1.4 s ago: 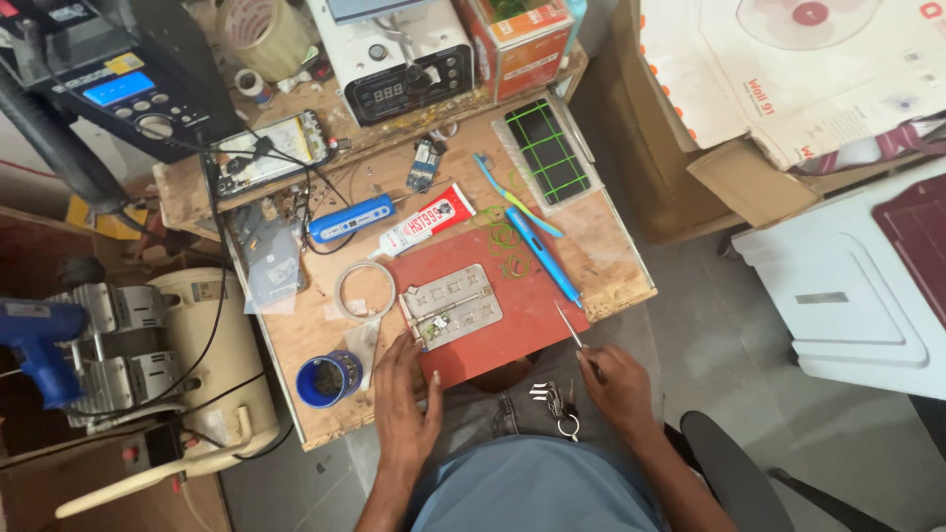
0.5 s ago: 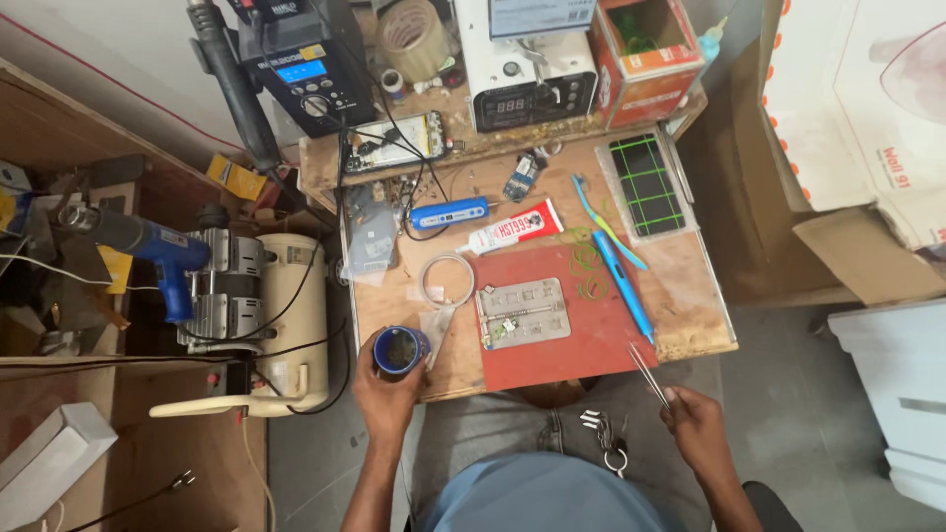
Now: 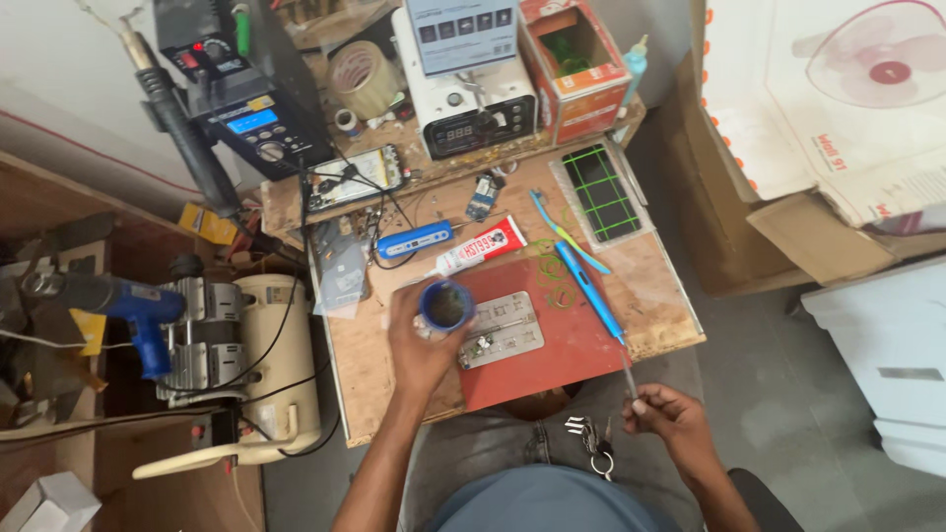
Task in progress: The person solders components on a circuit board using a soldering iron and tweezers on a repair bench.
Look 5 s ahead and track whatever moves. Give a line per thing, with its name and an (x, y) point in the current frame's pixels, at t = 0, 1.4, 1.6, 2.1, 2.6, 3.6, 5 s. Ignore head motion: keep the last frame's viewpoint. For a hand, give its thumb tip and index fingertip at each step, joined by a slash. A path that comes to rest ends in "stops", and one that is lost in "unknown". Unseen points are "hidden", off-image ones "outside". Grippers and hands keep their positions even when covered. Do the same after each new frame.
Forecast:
blue plastic cup: (445, 306) (536, 249) stops
metal tweezers: (630, 380) (615, 391) (609, 395) (603, 389) (442, 296) (259, 202) (365, 249)
black hot air gun handpiece: (185, 136) (180, 123) (171, 114) (60, 213) (47, 515) hidden (273, 425)
left hand: (472, 321)/(437, 282) (210, 179)/(222, 163) (184, 156)/(207, 148) (102, 181)/(100, 169) (150, 279)/(136, 264) (263, 453)/(245, 442) (299, 470)/(278, 447)
right hand: (640, 404)/(632, 397) (631, 412)/(626, 397) (626, 413)/(622, 399) (621, 409)/(619, 395) (440, 299)/(445, 299) (298, 185)/(274, 157) (381, 279)/(368, 256)

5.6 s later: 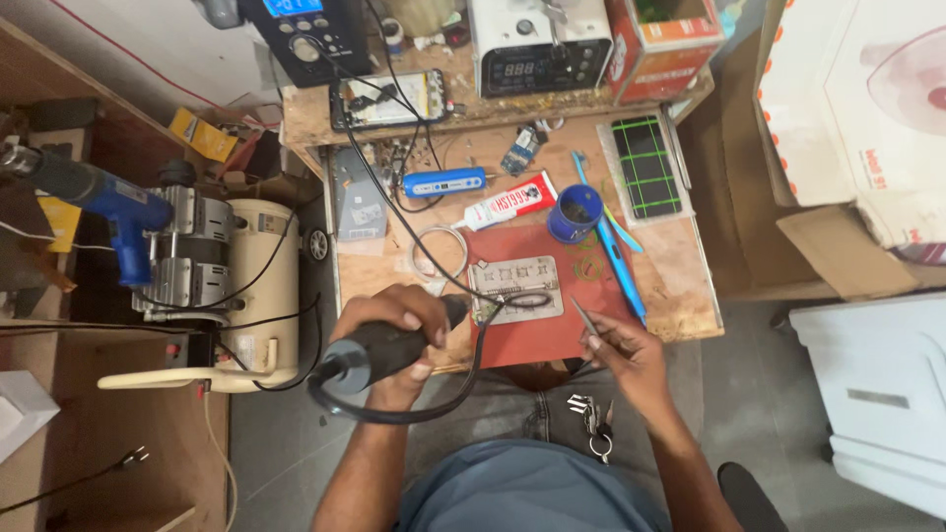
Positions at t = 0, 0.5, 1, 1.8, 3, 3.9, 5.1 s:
metal tweezers: (588, 324) (467, 366) (491, 405) (513, 371) (530, 346) stops
black hot air gun handpiece: (387, 347) (344, 422) (334, 404) (363, 322) (433, 242) (411, 239) (423, 238)
left hand: (433, 363)/(406, 316) (417, 418)/(365, 376) (390, 425)/(346, 369) (408, 337)/(385, 298) (482, 267)/(461, 238) (452, 253)/(434, 228) (465, 255)/(445, 230)
right hand: (592, 338)/(586, 313) (476, 377)/(467, 368) (481, 412)/(477, 403) (527, 388)/(506, 356) (530, 339)/(525, 347) stops

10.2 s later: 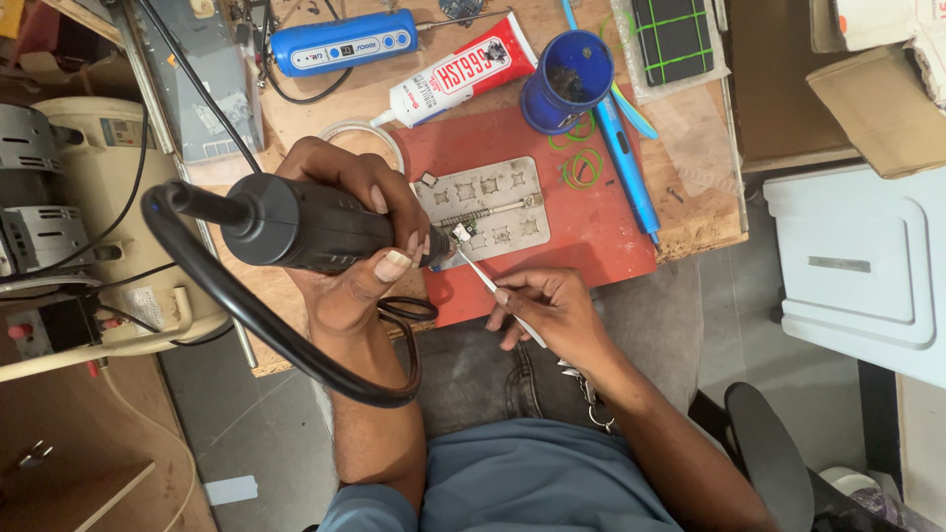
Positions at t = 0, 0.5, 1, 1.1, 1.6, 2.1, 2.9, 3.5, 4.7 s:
metal tweezers: (501, 297) (501, 297) (504, 299) (506, 300) (522, 299) (570, 294) (501, 291) stops
black hot air gun handpiece: (321, 228) (322, 229) (316, 236) (308, 243) (228, 284) (263, 258) (291, 231) stops
left hand: (403, 251)/(366, 199) (404, 252)/(368, 203) (398, 260)/(361, 201) (392, 264)/(354, 207) (285, 312)/(247, 235) (335, 285)/(301, 213) (360, 251)/(332, 203) (371, 246)/(339, 199) (372, 243)/(340, 197)
right hand: (502, 292)/(489, 293) (503, 293)/(491, 294) (505, 293)/(492, 294) (507, 293)/(495, 293) (527, 296)/(514, 292) (570, 288)/(558, 279) (506, 289)/(493, 290) stops

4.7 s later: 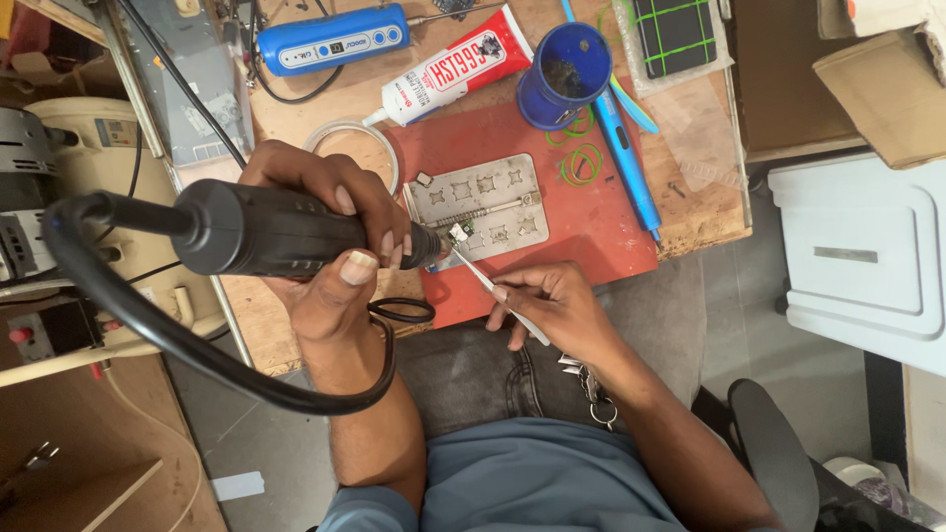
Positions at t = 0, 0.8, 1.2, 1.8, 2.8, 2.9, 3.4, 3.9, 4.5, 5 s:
metal tweezers: (500, 296) (499, 296) (499, 297) (535, 304) (571, 271) (571, 271) (593, 261) (583, 246) (584, 252) (593, 257)
left hand: (367, 250)/(334, 202) (367, 251)/(333, 204) (369, 251)/(331, 202) (325, 292)/(282, 221) unknown
right hand: (500, 288)/(489, 292) (500, 291)/(487, 294) (500, 292)/(488, 294) (537, 300)/(523, 298) (577, 283)/(567, 270) (579, 286)/(578, 263) (603, 285)/(614, 262) (600, 266)/(606, 249) (602, 276)/(605, 258) (608, 285)/(615, 261)

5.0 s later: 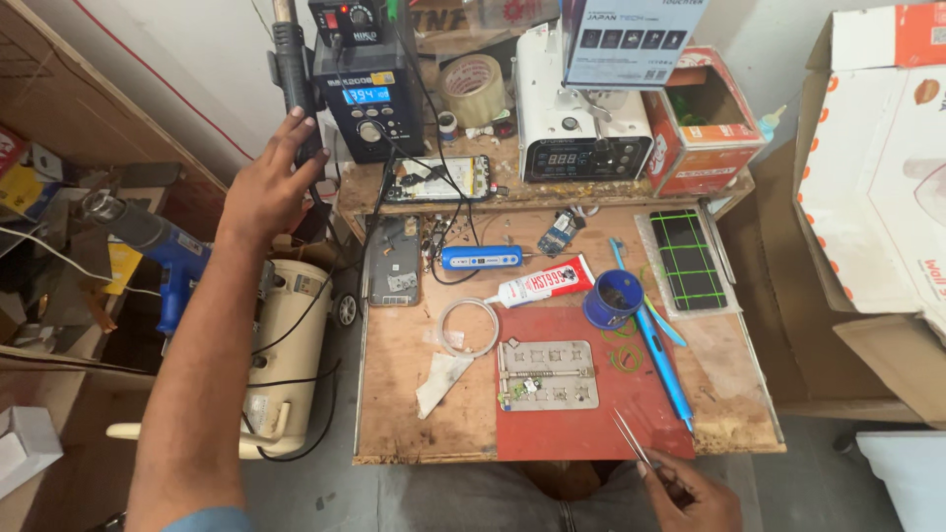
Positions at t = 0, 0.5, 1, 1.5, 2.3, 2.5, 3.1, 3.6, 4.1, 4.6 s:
metal tweezers: (634, 443) (652, 421) (634, 392) (628, 401) (627, 412) stops
green-handled soldering iron: (392, 9) (392, 9) (403, 6) (394, 114) (615, 514) (622, 505) (588, 472) (578, 479) (570, 476) (568, 471)
left hand: (299, 186)/(324, 159) (320, 214)/(336, 201) (398, 38)/outside (365, 122)/(369, 119) (544, 519)/(558, 490) (518, 481)/(513, 464) (503, 434)/(488, 414) (500, 430)/(485, 413) stops
right hand: (648, 474)/(654, 452) (661, 435)/(668, 419) (642, 413)/(648, 392) (652, 417)/(665, 384) (599, 489)/(610, 481) (604, 482)/(610, 475) (583, 464)/(575, 455) (566, 464)/(573, 458) (560, 456)/(563, 453) (557, 455)/(559, 452)

